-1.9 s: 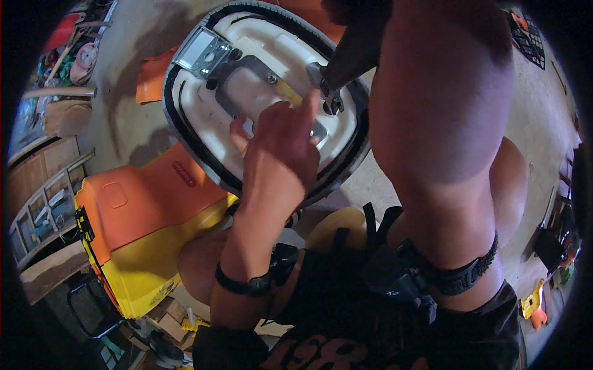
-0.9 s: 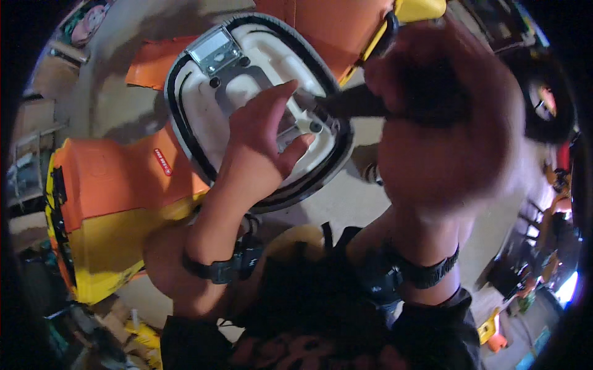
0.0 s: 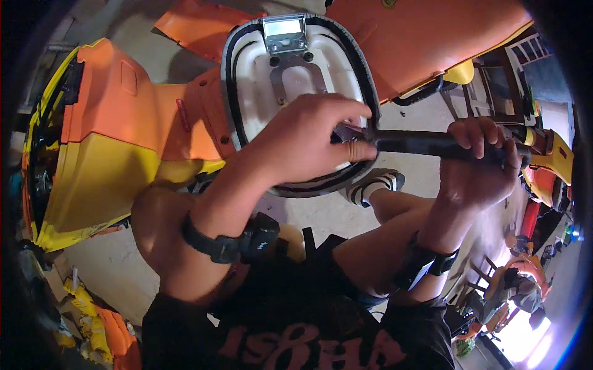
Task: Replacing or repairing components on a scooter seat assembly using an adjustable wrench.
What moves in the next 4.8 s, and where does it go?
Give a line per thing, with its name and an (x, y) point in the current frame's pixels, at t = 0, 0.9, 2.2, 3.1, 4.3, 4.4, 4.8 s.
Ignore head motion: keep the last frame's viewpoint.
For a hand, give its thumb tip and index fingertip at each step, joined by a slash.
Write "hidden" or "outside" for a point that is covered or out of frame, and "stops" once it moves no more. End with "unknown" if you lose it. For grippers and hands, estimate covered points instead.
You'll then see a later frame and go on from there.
adjustable wrench with black handle: (426, 143) (427, 158) (408, 123) (401, 117) (402, 108) (402, 107) (411, 115)
left hand: (363, 144)/(364, 116) (339, 133)/(342, 125) (284, 131)/(286, 109) unknown
right hand: (515, 146)/(506, 147) (499, 167)/(484, 158) (400, 135)/(401, 132) (393, 126)/(394, 120) (395, 119)/(393, 113) (394, 120)/(392, 114) (404, 126)/(402, 125)

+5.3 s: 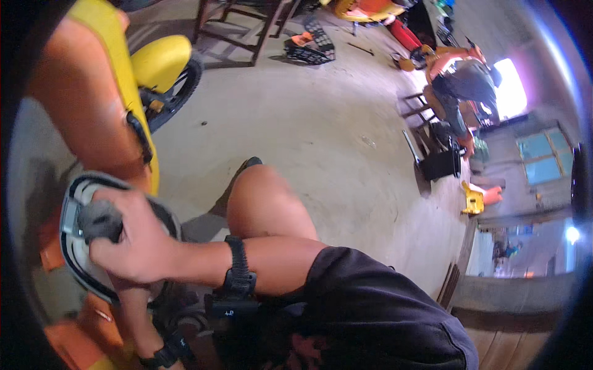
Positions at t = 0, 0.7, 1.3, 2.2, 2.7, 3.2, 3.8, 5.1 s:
adjustable wrench with black handle: (100, 222) (64, 214) (105, 210) (120, 209) (123, 206) (133, 199) (110, 211) (108, 218)
right hand: (96, 244)/(92, 227) (69, 234)/(69, 211) (70, 141)/(74, 160) (106, 124)/(96, 145) (107, 126)/(100, 142) (120, 115)/(119, 132) (117, 153)/(103, 161) (81, 155)/(80, 160)

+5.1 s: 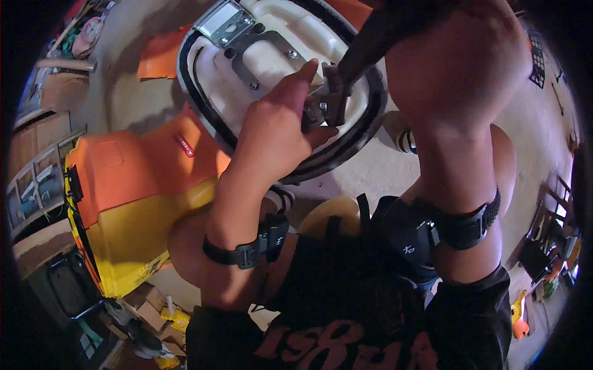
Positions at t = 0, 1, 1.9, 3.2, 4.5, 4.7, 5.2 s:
adjustable wrench with black handle: (371, 42) (255, 19) (378, 61) (383, 42) (353, 48) (327, 35) (257, 86)
left hand: (328, 130)/(311, 64) (332, 104)/(305, 96) (348, 113)/(323, 79) (334, 109)/(320, 79) (341, 132)/(315, 55) (337, 129)/(312, 62) (316, 115)/(303, 68)

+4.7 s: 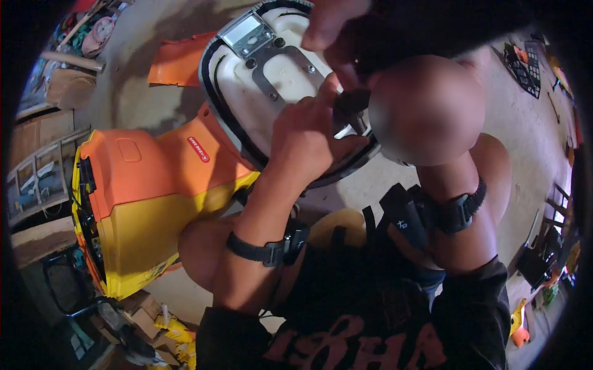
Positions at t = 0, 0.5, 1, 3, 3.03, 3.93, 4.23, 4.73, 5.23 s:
adjustable wrench with black handle: (380, 60) (323, 90) (329, 67) (374, 85) (375, 84) (412, 68) (424, 64) (404, 48) (391, 67)
left hand: (351, 140)/(332, 77) (333, 126)/(324, 82) (326, 123)/(329, 81) (338, 129)/(340, 106) (337, 129)/(339, 106) (337, 132)/(333, 101) (337, 131)/(335, 103) (335, 129)/(333, 92) (337, 134)/(329, 102)
right hand: (390, 73)/outside (314, 31)/outside (330, 5)/outside (380, 47)/(378, 8) (391, 50)/(381, 7) (440, 1)/outside outside outside outside

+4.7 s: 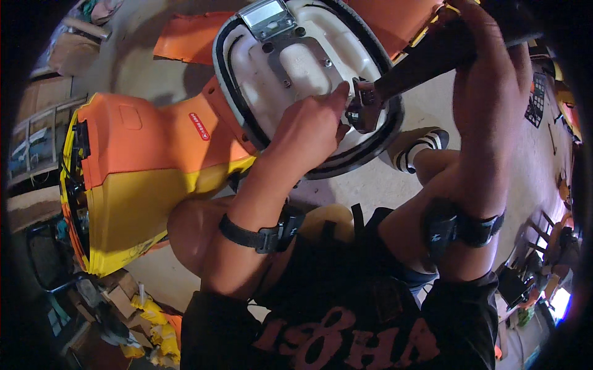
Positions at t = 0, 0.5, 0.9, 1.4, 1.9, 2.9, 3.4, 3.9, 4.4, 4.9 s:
adjustable wrench with black handle: (431, 60) (422, 75) (426, 59) (429, 64) (413, 87) (420, 93) (437, 65) (436, 65) (429, 75) (456, 85)
left hand: (341, 124)/(344, 89) (342, 130)/(339, 97) (341, 126)/(333, 98) (344, 128)/(328, 87) (339, 117)/(340, 83) (341, 127)/(337, 93) (338, 127)/(342, 96) (342, 130)/(351, 88) (352, 140)/(339, 84) (346, 124)/(346, 107)
right hand: outside outside/(428, 6) outside/(439, 6) unknown

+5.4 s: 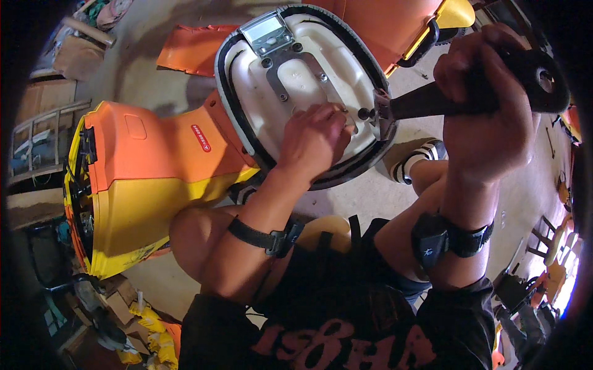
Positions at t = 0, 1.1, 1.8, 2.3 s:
adjustable wrench with black handle: (445, 98) (460, 97) stops
right hand: (502, 65)/(481, 30) (511, 68)/(496, 39) (510, 70)/(504, 50) (510, 76)/(498, 53)

